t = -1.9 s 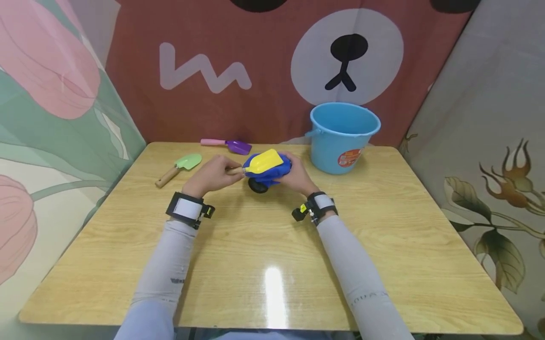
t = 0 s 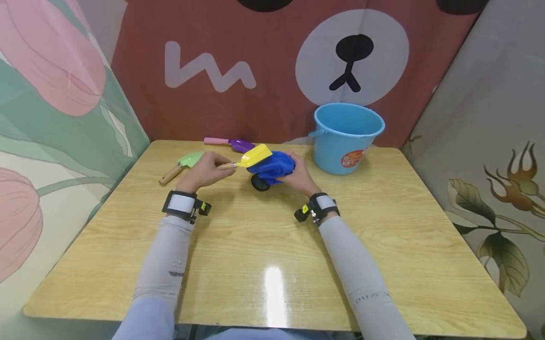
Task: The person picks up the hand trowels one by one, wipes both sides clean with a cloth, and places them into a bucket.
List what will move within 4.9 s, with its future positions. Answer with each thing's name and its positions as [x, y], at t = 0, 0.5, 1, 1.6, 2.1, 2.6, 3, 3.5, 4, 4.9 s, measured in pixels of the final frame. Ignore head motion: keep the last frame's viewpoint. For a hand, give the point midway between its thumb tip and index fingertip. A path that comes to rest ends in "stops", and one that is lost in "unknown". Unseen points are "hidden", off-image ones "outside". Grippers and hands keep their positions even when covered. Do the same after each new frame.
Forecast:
yellow trowel with wooden handle: [244, 162] [254, 167] [255, 170] [248, 169] [244, 169] [238, 168] [238, 161] [252, 164] [258, 169] [252, 172]
blue cloth with black trim: [273, 168] [268, 175] [269, 175] [275, 169] [276, 168] [277, 166] [274, 166] [270, 173] stops
left hand: [237, 170] [249, 174] [249, 177] [241, 177] [239, 177] [232, 174] [233, 171] [246, 173] [251, 177] [246, 176]

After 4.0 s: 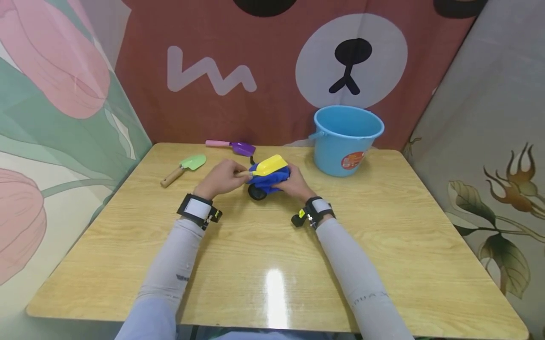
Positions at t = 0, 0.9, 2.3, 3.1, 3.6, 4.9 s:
yellow trowel with wooden handle: [258, 171] [252, 174] [242, 171] [254, 170] [254, 172] [250, 174]
left hand: [252, 179] [246, 178] [235, 177] [245, 178] stops

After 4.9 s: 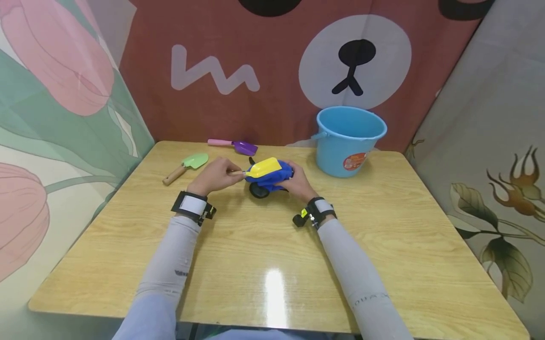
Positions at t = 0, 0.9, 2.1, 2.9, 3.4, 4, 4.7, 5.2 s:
yellow trowel with wooden handle: [252, 173] [243, 169] [256, 172] [254, 173] [251, 173] [244, 169] [272, 147] [307, 126]
blue cloth with black trim: [272, 178] [277, 171] [263, 182] [268, 180] [272, 178] [285, 168] [328, 179] [323, 184]
left hand: [247, 177] [239, 174] [246, 179] [248, 178] [246, 177] [238, 173] [268, 154] [305, 133]
right hand: [277, 171] [284, 168] [269, 177] [275, 175] [278, 172] [293, 164] [342, 177] [341, 188]

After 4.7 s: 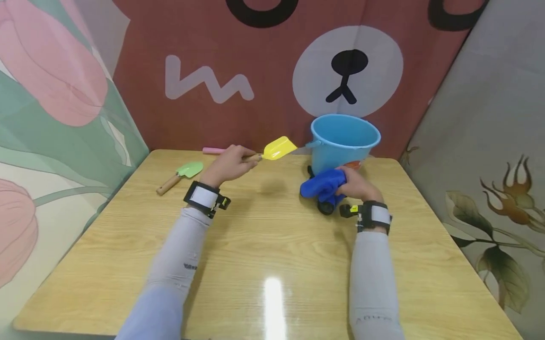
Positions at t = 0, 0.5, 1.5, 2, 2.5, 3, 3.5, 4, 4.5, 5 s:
yellow trowel with wooden handle: [265, 155] [301, 134] [321, 128] [323, 126] hidden hidden hidden hidden hidden hidden
blue cloth with black trim: [323, 187] [318, 192] [315, 192] [315, 192] [314, 192] [315, 192] [312, 192] stops
left hand: [261, 162] [298, 141] [321, 126] [330, 125] [326, 126] [297, 134] [224, 149] [188, 168] [176, 176] [186, 176]
right hand: [336, 185] [335, 196] [328, 193] [329, 191] [328, 192] [328, 194] [327, 191] [326, 191] [326, 190] [323, 195]

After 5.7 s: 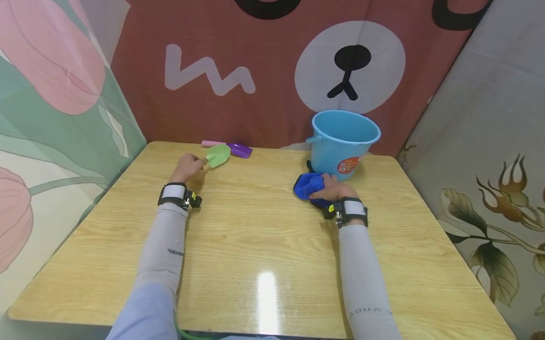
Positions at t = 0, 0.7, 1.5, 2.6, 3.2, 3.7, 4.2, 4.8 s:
blue cloth with black trim: [310, 187] [308, 188] [306, 181] [293, 149] [280, 164] [281, 164] [286, 165] [292, 166]
green trowel with wooden handle: [208, 161] [234, 157] [254, 170] [270, 173] [266, 174] [268, 176] [270, 177] [266, 173]
left hand: [205, 163] [232, 162] [249, 175] [266, 180] [264, 181] stops
right hand: [318, 186] [317, 191] [310, 181] [300, 145] [287, 158] [288, 163] [293, 167] [299, 165]

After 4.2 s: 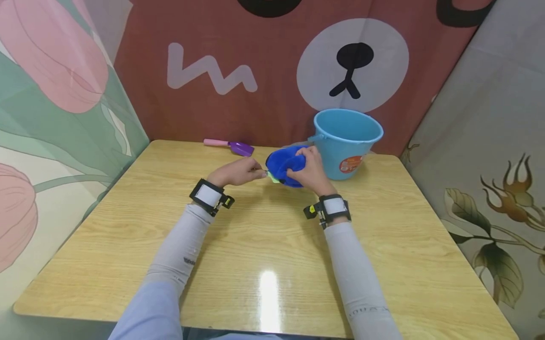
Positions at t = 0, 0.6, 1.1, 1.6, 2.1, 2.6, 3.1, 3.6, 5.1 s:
blue cloth with black trim: [287, 164] [293, 164] [297, 164] [298, 160] [287, 155] [278, 159] [276, 162] [279, 162] [293, 163]
right hand: [294, 166] [300, 164] [305, 163] [306, 157] [296, 154] [287, 158] [283, 162] [285, 163] [301, 162]

